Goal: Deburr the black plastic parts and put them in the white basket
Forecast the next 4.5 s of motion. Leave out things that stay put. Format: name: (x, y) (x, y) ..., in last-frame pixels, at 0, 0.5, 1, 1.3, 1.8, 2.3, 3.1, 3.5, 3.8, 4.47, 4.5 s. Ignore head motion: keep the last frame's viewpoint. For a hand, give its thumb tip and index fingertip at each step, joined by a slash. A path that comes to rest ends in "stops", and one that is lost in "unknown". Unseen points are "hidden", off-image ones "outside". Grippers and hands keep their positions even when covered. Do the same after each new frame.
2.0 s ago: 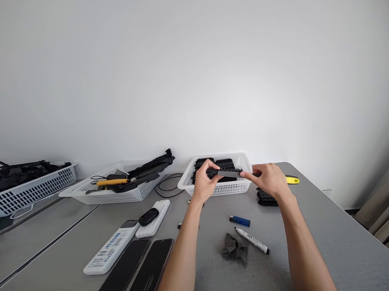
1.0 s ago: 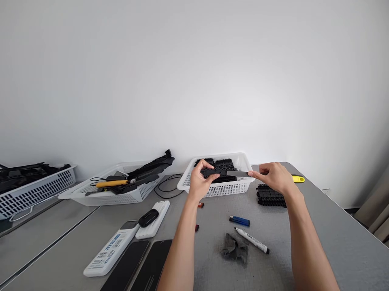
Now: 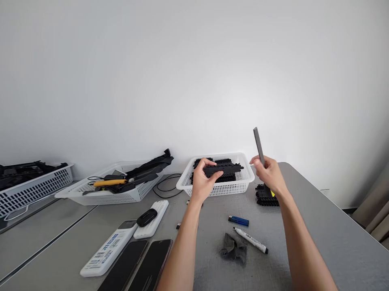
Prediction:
metal file with yellow-black handle: (264, 165) (253, 171) (250, 169) (249, 170) (253, 169) (254, 169) (261, 194) (266, 225) (266, 231) (263, 227) (263, 227)
left hand: (223, 171)/(215, 167) (224, 169)/(218, 164) (217, 161)/(213, 155) (206, 158)/(215, 152) (215, 161)/(222, 164) (219, 163)/(223, 160) (202, 158)/(221, 159) stops
right hand: (253, 160)/(252, 167) (237, 171)/(244, 171) (235, 172)/(235, 170) (235, 167)/(234, 158) (236, 165)/(239, 169) (237, 164)/(240, 166) (250, 185)/(253, 185) (256, 217)/(255, 220) (255, 221)/(255, 224) (234, 261)/(224, 252) (235, 256)/(225, 252)

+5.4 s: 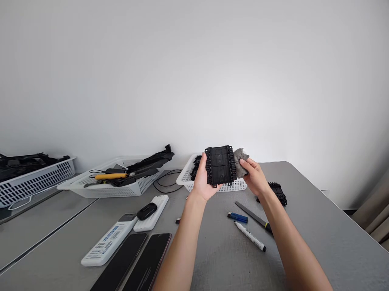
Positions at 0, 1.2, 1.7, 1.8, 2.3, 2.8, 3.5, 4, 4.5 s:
black ribbed plastic plate: (220, 166) (226, 167) (212, 164) (221, 167) (206, 162) (226, 171) (229, 175) (228, 172) (218, 166)
crumpled gray cloth: (241, 162) (240, 159) (242, 167) (245, 161) (235, 181) (235, 164) (236, 165) (232, 164) (223, 175)
left hand: (206, 153)/(223, 153) (211, 154)/(228, 155) (199, 152)/(216, 154) (207, 153)/(223, 156) (191, 152)/(209, 151) (215, 158)/(229, 158) (224, 161)/(234, 158) (221, 159)/(235, 156) (207, 156)/(222, 152)
right hand: (240, 160)/(236, 163) (243, 164)/(237, 155) (242, 170)/(233, 161) (248, 164)/(240, 152) (240, 181)/(225, 176) (238, 167)/(230, 157) (241, 167)/(234, 157) (238, 173)/(236, 160) (234, 185)/(227, 177)

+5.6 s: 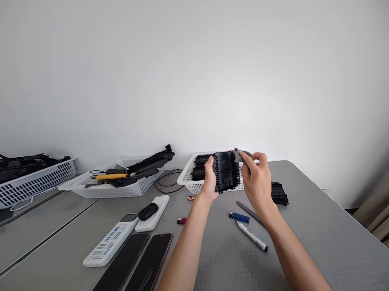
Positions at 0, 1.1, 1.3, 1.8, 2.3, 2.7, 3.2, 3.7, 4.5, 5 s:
black ribbed plastic plate: (226, 171) (212, 167) (220, 169) (230, 174) (223, 169) (224, 169) (219, 167) (217, 168) (212, 167) (216, 167)
crumpled gray cloth: (241, 157) (231, 178) (241, 168) (230, 165) (224, 172) (220, 175) (222, 176) (218, 177) (217, 182) (223, 185)
left hand: (211, 155)/(228, 154) (197, 153)/(216, 149) (203, 154)/(223, 152) (219, 158)/(235, 157) (209, 155)/(228, 150) (209, 154)/(228, 151) (202, 154)/(221, 148) (200, 154)/(221, 148) (195, 153)/(215, 147) (201, 153)/(219, 148)
right hand: (248, 163)/(240, 153) (238, 174)/(228, 179) (246, 168)/(235, 157) (238, 173)/(230, 159) (230, 181)/(224, 167) (228, 181)/(217, 171) (228, 181)/(219, 170) (222, 181)/(215, 173) (223, 186)/(215, 179) (226, 183)/(219, 187)

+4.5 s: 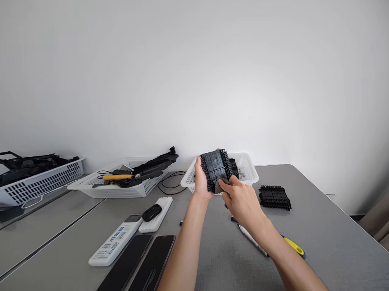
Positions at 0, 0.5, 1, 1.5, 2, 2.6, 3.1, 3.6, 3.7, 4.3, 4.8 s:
black ribbed plastic plate: (216, 170) (220, 171) (225, 172) (218, 170) (226, 174) (233, 176) (221, 170) (228, 172) (229, 173) (220, 171) (223, 171)
crumpled gray cloth: (220, 185) (226, 189) (230, 193) (233, 188) (241, 182) (229, 182) (226, 198) (242, 183) (239, 181) (220, 200) (234, 173)
left hand: (200, 156)/(219, 151) (205, 157)/(223, 152) (210, 157)/(227, 153) (203, 156)/(221, 151) (213, 158)/(230, 155) (220, 160)/(237, 158) (204, 157)/(221, 151) (215, 158)/(232, 154) (216, 158)/(234, 155) (207, 157)/(221, 150) (220, 159)/(225, 161)
right hand: (227, 190)/(219, 182) (230, 186)/(222, 190) (233, 185)/(227, 194) (236, 186)/(227, 186) (245, 176)/(235, 178) (236, 183)/(225, 170) (230, 196)/(223, 200) (247, 175)/(234, 169) (246, 174)/(233, 164) (226, 200)/(218, 205) (233, 177)/(225, 166)

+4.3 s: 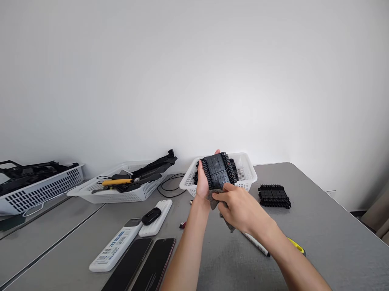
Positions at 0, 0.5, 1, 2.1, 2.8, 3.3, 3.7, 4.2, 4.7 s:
black ribbed plastic plate: (218, 172) (220, 172) (225, 176) (207, 171) (231, 181) (220, 176) (233, 180) (221, 175) (240, 186)
crumpled gray cloth: (218, 201) (230, 174) (248, 166) (243, 197) (238, 172) (243, 193) (244, 167) (225, 197) (241, 171)
left hand: (203, 159)/(218, 151) (216, 160)/(221, 162) (226, 165)/(223, 161) (209, 160)/(206, 159) (225, 163)/(228, 167) (212, 162)/(212, 162) (223, 163)/(227, 163) (203, 161)/(216, 160) (222, 165)/(234, 164)
right hand: (223, 201)/(216, 207) (229, 178)/(221, 168) (244, 165)/(241, 163) (234, 183)/(240, 189) (242, 173)/(232, 168) (241, 191)/(228, 194) (243, 168)/(235, 162) (235, 195)/(222, 201) (246, 170)/(233, 165)

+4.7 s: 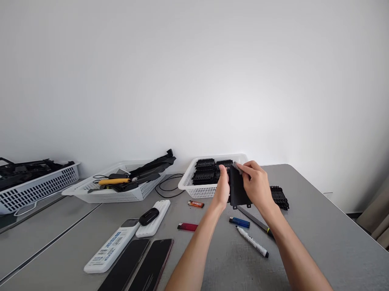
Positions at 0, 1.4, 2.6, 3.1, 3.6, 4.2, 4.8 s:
black ribbed plastic plate: (239, 186) (233, 167) (226, 173) (219, 173) (224, 168) (226, 166) (221, 165)
crumpled gray cloth: (241, 171) (253, 170) (245, 183) (244, 188) (257, 171) (248, 176) (247, 177)
left hand: (221, 165)/(233, 165) (226, 169)/(225, 159) (228, 165)/(222, 162) (221, 163)/(216, 160) (228, 169)/(219, 168) (222, 175)/(225, 173) (204, 160)/(225, 157)
right hand: (245, 171)/(233, 166) (254, 160)/(256, 161) (244, 175)/(232, 171) (243, 182)/(233, 186) (259, 163)/(251, 160) (242, 168)/(242, 165) (240, 169)/(236, 166)

